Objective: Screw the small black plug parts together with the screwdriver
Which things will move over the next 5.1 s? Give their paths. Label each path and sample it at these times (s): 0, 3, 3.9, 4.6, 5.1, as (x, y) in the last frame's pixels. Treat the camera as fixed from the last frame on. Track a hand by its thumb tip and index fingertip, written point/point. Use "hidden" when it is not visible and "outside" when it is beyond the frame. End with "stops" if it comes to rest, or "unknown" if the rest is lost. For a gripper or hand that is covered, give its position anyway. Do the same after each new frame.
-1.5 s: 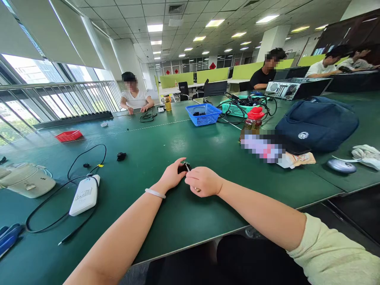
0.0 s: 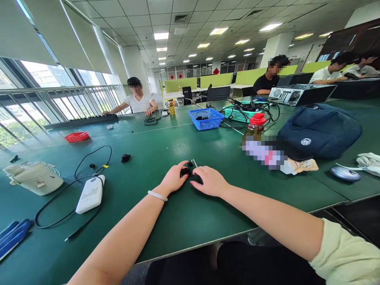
small screwdriver: (195, 165) (204, 175) (196, 156) (193, 160) (190, 165)
flat black plug cover: (196, 179) (187, 176) (189, 176) (190, 179) (189, 179)
left hand: (186, 176)/(189, 162) (186, 161)/(179, 148) (189, 178)/(189, 170) (190, 180)/(191, 174) (190, 181)/(192, 175)
right hand: (193, 182)/(194, 177) (208, 178)/(212, 173) (197, 150)/(198, 148) (192, 160)/(190, 154) (191, 164)/(182, 156)

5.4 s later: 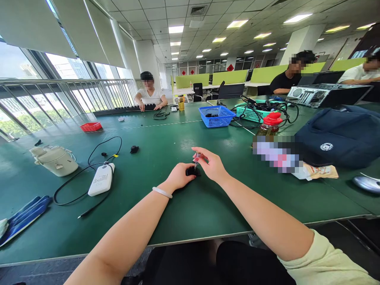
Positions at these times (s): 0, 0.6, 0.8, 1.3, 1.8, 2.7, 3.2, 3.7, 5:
small screwdriver: (197, 160) (203, 158) (203, 159) (197, 160) (196, 161) (208, 151) (202, 155) (205, 155) (201, 158)
black plug body: (191, 170) (191, 170) (190, 170) (190, 171) (190, 171) (191, 171) (191, 171) (192, 169) (130, 154)
flat black plug cover: (195, 173) (194, 174) (193, 174) hidden hidden (181, 163) (183, 165) hidden hidden
left hand: (194, 177)/(197, 170) (193, 176)/(195, 165) (193, 176)/(195, 166) (193, 177)/(196, 168) (193, 177)/(196, 169) (184, 164)/(183, 155) (184, 165)/(185, 163) (196, 170)/(196, 163) (131, 156)/(132, 152)
right hand: (197, 159)/(190, 151) (206, 152)/(203, 145) (206, 154)/(201, 148) (196, 161)/(194, 154) (198, 159)/(193, 153) (211, 150)/(210, 148) (204, 155)/(204, 153) (207, 154)/(206, 150) (203, 157)/(201, 153)

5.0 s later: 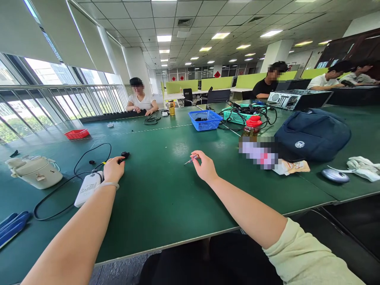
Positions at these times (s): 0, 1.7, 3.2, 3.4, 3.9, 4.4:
black plug body: (121, 160) (121, 169) (125, 166) stops
left hand: (123, 162)/(123, 158) (116, 173)/(122, 164) (118, 165)/(113, 168) stops

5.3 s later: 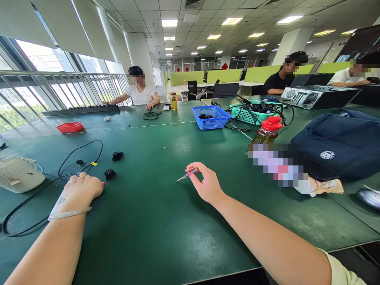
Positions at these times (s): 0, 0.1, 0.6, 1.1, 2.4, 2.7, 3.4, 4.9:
small screwdriver: (188, 174) (188, 174) (188, 174) (187, 174) (188, 175) (189, 173) (201, 168) (198, 182)
black plug body: (110, 174) (110, 174) (110, 174) (111, 167) (112, 170) (111, 170) (186, 178) (183, 177)
left hand: (102, 183)/(92, 179) (99, 186)/(91, 180) (105, 167)/(100, 167) (114, 166)/(109, 168) (114, 169)/(110, 169) (113, 169)/(109, 163) (187, 182)/(191, 165) (186, 182)/(190, 169)
right hand: (191, 173)/(187, 169) (192, 173)/(187, 169) (192, 173)/(186, 169) (192, 174)/(186, 170) (192, 173)/(187, 170) (192, 172)/(188, 167) (205, 165)/(204, 159) (191, 178)/(195, 188)

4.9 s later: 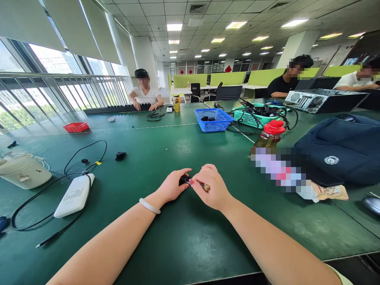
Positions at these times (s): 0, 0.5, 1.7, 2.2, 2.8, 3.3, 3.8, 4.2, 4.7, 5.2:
small screwdriver: (199, 184) (196, 187) (189, 201) (188, 203) (185, 200) (185, 197) (185, 197) (185, 197) (185, 199) (182, 201)
left hand: (188, 184)/(192, 171) (187, 184)/(193, 176) (184, 184)/(193, 177) (186, 183)/(192, 177) (183, 180)/(192, 177) (180, 177)/(189, 174) (178, 176)/(189, 173) (179, 177)/(189, 173) (178, 182)/(189, 173) (179, 180)/(189, 174)
right hand: (192, 180)/(196, 190) (190, 184)/(195, 193) (180, 204)/(190, 208) (177, 212)/(188, 212) (176, 207)/(188, 211) (178, 204)/(187, 207) (177, 207)/(186, 206) (175, 214)/(188, 210) (175, 225)/(185, 208) (175, 228)/(181, 206)

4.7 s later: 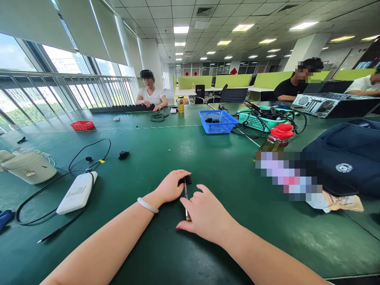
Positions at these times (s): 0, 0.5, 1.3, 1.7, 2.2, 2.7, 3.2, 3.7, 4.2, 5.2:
small screwdriver: (186, 202) (184, 203) (182, 196) (184, 196) (181, 197) (182, 197) (184, 194) (185, 193) (186, 192) (189, 187)
right hand: (176, 228)/(187, 211) (176, 232)/(182, 208) (185, 207)/(179, 207) (181, 207)/(186, 206) (182, 209)/(180, 210) (182, 208)/(180, 211) (182, 202)/(181, 202) (183, 199)/(182, 199) (184, 197)/(181, 196) (194, 189)/(183, 188)

